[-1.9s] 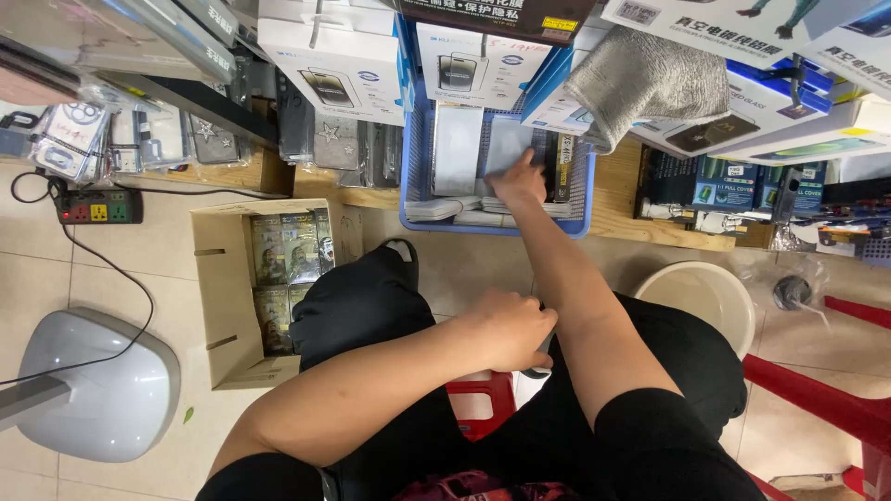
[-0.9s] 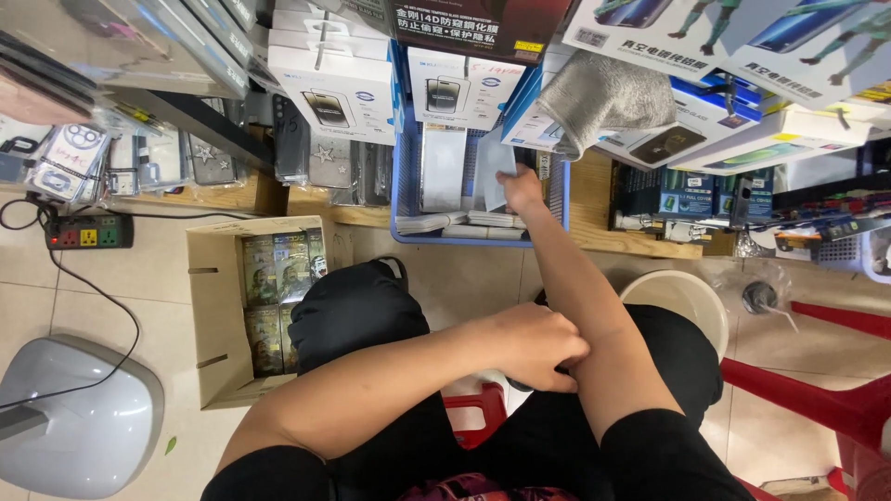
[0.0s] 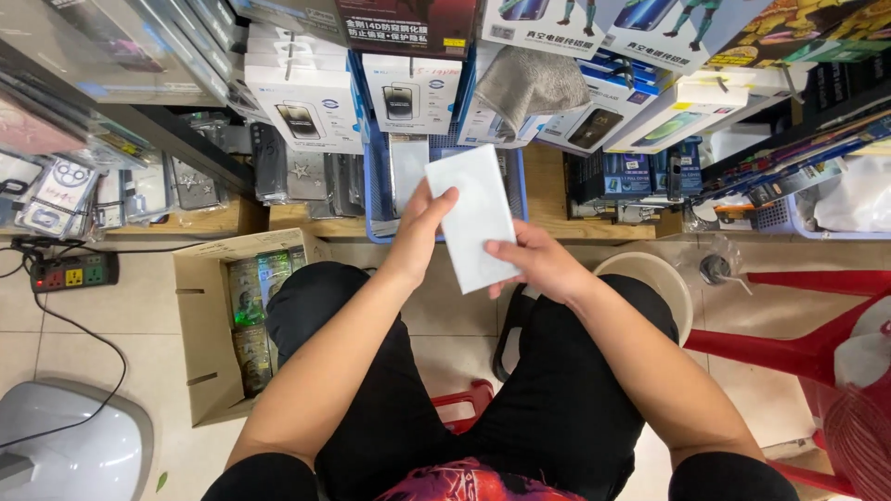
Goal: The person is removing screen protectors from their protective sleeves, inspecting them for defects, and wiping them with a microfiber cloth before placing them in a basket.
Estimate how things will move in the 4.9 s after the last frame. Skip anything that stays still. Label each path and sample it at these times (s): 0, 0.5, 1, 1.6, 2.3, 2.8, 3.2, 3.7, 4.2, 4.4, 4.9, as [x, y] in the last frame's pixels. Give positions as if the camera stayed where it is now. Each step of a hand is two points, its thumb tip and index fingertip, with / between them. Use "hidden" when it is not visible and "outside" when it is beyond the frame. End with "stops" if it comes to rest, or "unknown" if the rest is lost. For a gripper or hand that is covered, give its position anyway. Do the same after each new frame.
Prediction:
white protective sleeve: [473, 218] [451, 227] [429, 198] [413, 167] [427, 169] [392, 211] [388, 235] [425, 210] [458, 204] [453, 204] [508, 214]
black glass screen protector: hidden hidden hidden hidden hidden [394, 195] [392, 206] [416, 129] [457, 118] [450, 120] [533, 126]
small black remote with blue light: [660, 170] [660, 170] [659, 171] [637, 472] [621, 479] [600, 449] [611, 455] [662, 401] [691, 163] [684, 159] [686, 152]
left hand: [457, 191]/[458, 172] [435, 177]/[477, 184] [392, 148]/[454, 156] [360, 121]/[434, 116] [386, 116]/[458, 123] [391, 230]/[407, 175] [378, 254]/[401, 213] [403, 180]/[454, 169] [447, 159]/[495, 160] [436, 161]/[490, 161] [506, 163]/[560, 172]
right hand: [484, 245]/[474, 240] [641, 189]/[656, 182] [656, 187]/[659, 176] [679, 489]/[663, 471] outside [710, 488]/outside outside [676, 401]/[681, 371] [675, 189]/[688, 175] [673, 181]/[681, 173] [597, 118]/[519, 88]

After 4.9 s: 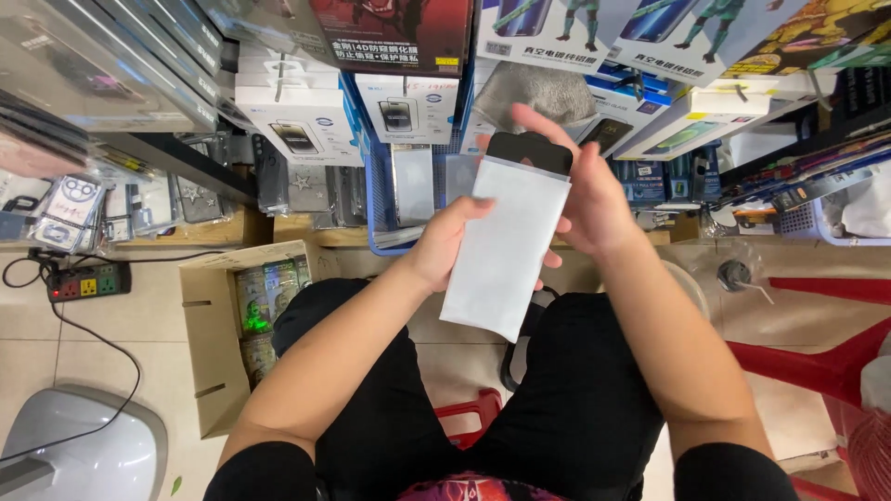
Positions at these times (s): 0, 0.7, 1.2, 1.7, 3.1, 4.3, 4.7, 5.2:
white protective sleeve: [504, 248] [524, 246] [523, 246] [516, 260] [472, 321] [373, 139] [362, 137] [413, 163]
black glass screen protector: [529, 154] [556, 157] [551, 156] [544, 173] [489, 239] [419, 205] [412, 201] [452, 232]
left hand: [500, 196]/[559, 202] [513, 311]/[524, 280] [519, 290]/[524, 263] [496, 299]/[545, 260] [460, 209]/[530, 221] [366, 157]/[448, 152] [361, 160]/[434, 152] [421, 183]/[481, 194]
right hand: [598, 148]/[515, 110] [602, 136]/[532, 115] [589, 137]/[526, 124] [583, 159]/[520, 143] [544, 143]/[487, 151] [445, 307]/[408, 245] [435, 333]/[397, 285] [488, 237]/[456, 181]

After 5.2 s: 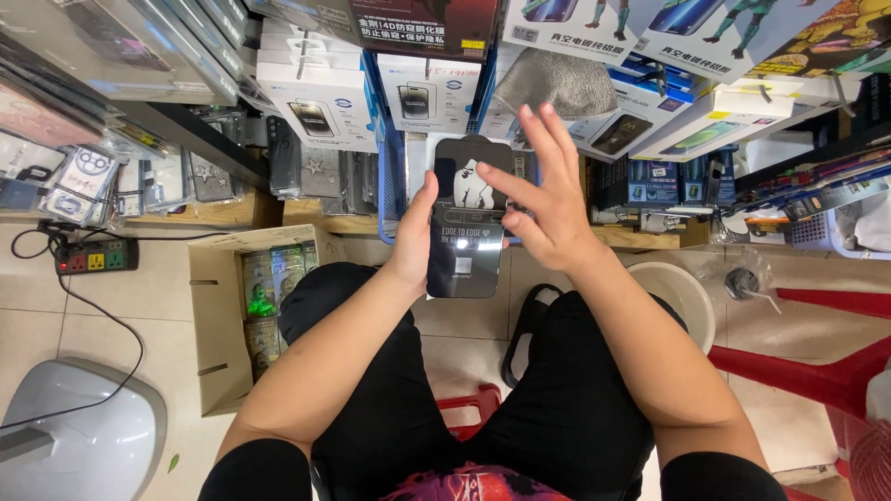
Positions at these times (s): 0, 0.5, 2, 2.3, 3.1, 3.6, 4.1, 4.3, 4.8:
white protective sleeve: [433, 146] [429, 143] [443, 158] [454, 163] [421, 223] [470, 190] [440, 175] [430, 167] [432, 230]
black glass screen protector: [468, 217] [464, 216] [473, 225] [479, 232] [457, 209] [484, 244] [474, 225] [470, 217] [466, 218]
left hand: [440, 166]/[499, 181] [432, 159]/[494, 180] [452, 177]/[505, 184] [456, 175]/[514, 196] [424, 153]/[502, 165] [466, 203]/[512, 214] [439, 191]/[505, 190] [428, 181]/[498, 182] [439, 164]/[489, 171]
right hand: [505, 223]/[475, 166] [501, 210]/[499, 136] [497, 256]/[457, 197] [520, 229]/[486, 161] [456, 288]/[421, 235] [497, 247]/[473, 171] [519, 215]/[511, 139] [518, 208]/[513, 135] [511, 239]/[497, 151]

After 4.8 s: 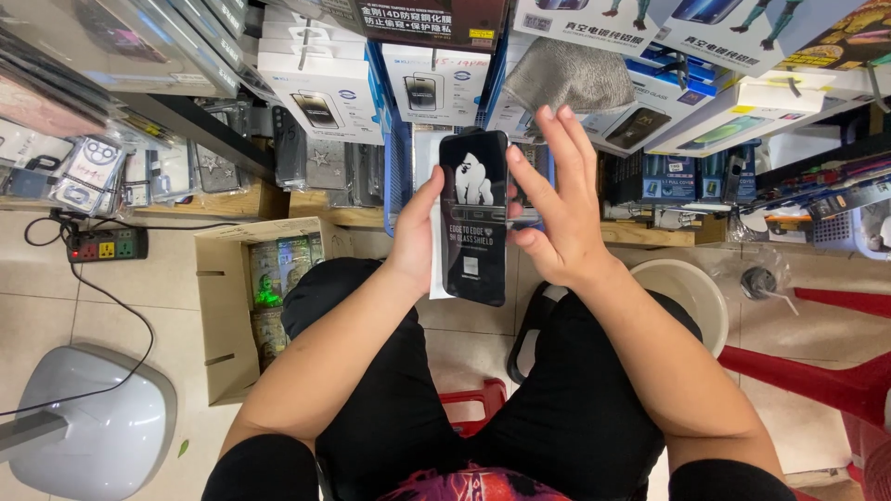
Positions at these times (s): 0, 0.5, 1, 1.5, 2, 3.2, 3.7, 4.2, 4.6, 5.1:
white protective sleeve: [437, 230] [400, 230] [392, 230] [418, 246] [437, 258] [459, 213] [487, 226] [484, 202] [458, 197] [472, 202]
black glass screen protector: [473, 217] [418, 167] [409, 163] [431, 183] [411, 180] [488, 230] [505, 246] [508, 219] [570, 205] [569, 210]
left hand: [446, 161]/[498, 168] [376, 135]/[429, 127] [356, 131]/[413, 108] [365, 141]/[444, 124] [333, 134]/[436, 118] [482, 231]/[483, 142] [530, 287]/[523, 175] [523, 239]/[488, 147] [454, 175]/[474, 176] [487, 178]/[476, 198]
right hand: [519, 242]/[507, 149] [495, 314]/[464, 229] [490, 324]/[456, 247] [473, 337]/[439, 271] [499, 308]/[475, 234] [509, 312]/[471, 249] [546, 275]/[516, 197] [529, 206]/[528, 146] [647, 158]/[569, 151] [643, 163]/[573, 175]

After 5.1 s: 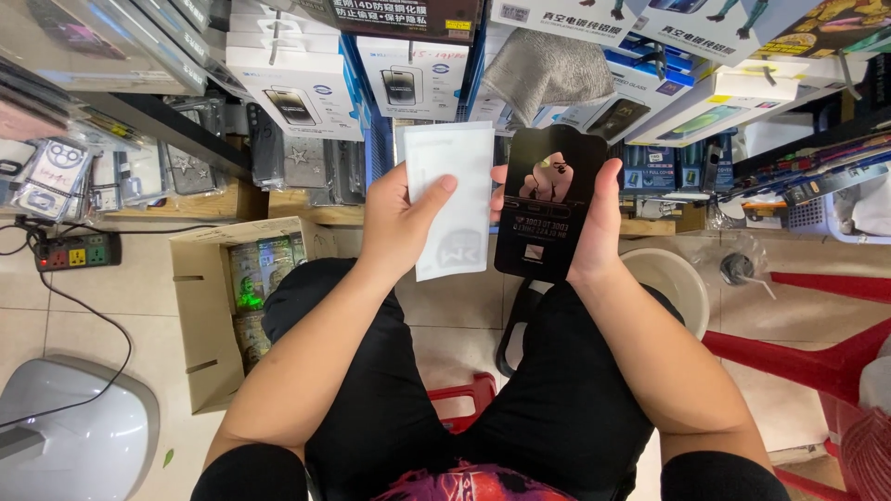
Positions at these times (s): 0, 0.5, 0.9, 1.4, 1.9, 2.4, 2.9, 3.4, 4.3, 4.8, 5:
white protective sleeve: [451, 199] [454, 204] [455, 205] [456, 211] [474, 203] [467, 248] [471, 216] [467, 217] [468, 259] [477, 294] [473, 290]
black glass screen protector: [548, 205] [547, 202] [549, 201] [550, 205] [555, 204] [545, 207] [572, 174] [564, 172] [542, 169] [579, 189] [583, 188]
left hand: [465, 174]/[455, 194] [462, 177]/[448, 197] [465, 175]/[451, 196] [470, 181]/[455, 204] [471, 211]/[465, 212] [472, 206]/[475, 196] [474, 202]/[480, 200] [472, 208]/[484, 206] [484, 222]/[479, 217] [510, 245]/[495, 252] [506, 244]/[502, 233]
right hand: [621, 155]/[552, 169] [612, 140]/[540, 147] [617, 141]/[500, 159] [615, 155]/[546, 169] [620, 191]/[582, 115] [602, 182]/[574, 114] [659, 149]/[627, 118] [645, 142]/[626, 130] [608, 142]/[607, 118] [682, 146]/[610, 100] [693, 137]/[613, 103]

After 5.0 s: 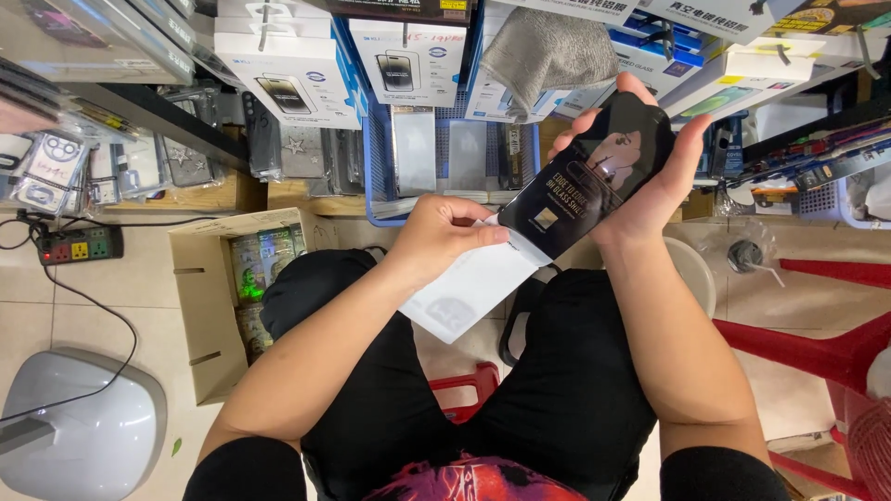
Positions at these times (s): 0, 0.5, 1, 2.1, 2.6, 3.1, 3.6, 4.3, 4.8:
white protective sleeve: [473, 283] [480, 285] [482, 271] [480, 237] [436, 199] [451, 196] [491, 233] [446, 212] [415, 183]
black glass screen protector: [586, 177] [573, 186] [515, 190] hidden hidden hidden hidden hidden hidden
left hand: [507, 235]/[503, 224] [516, 234]/[487, 249] [496, 207]/[488, 206] [499, 216]/[490, 205] [412, 138]/[414, 178] [428, 152]/[432, 177] [495, 198]/[473, 216] [411, 139]/[417, 182] [345, 112]/[369, 114]
right hand: [703, 122]/[618, 85] [671, 130]/[582, 101] [579, 153]/[490, 145] [501, 197]/[500, 181] [430, 272]/[430, 284] [444, 259]/[442, 272] [520, 178]/[515, 202] [445, 222]/[445, 245] [440, 243]/[437, 260]

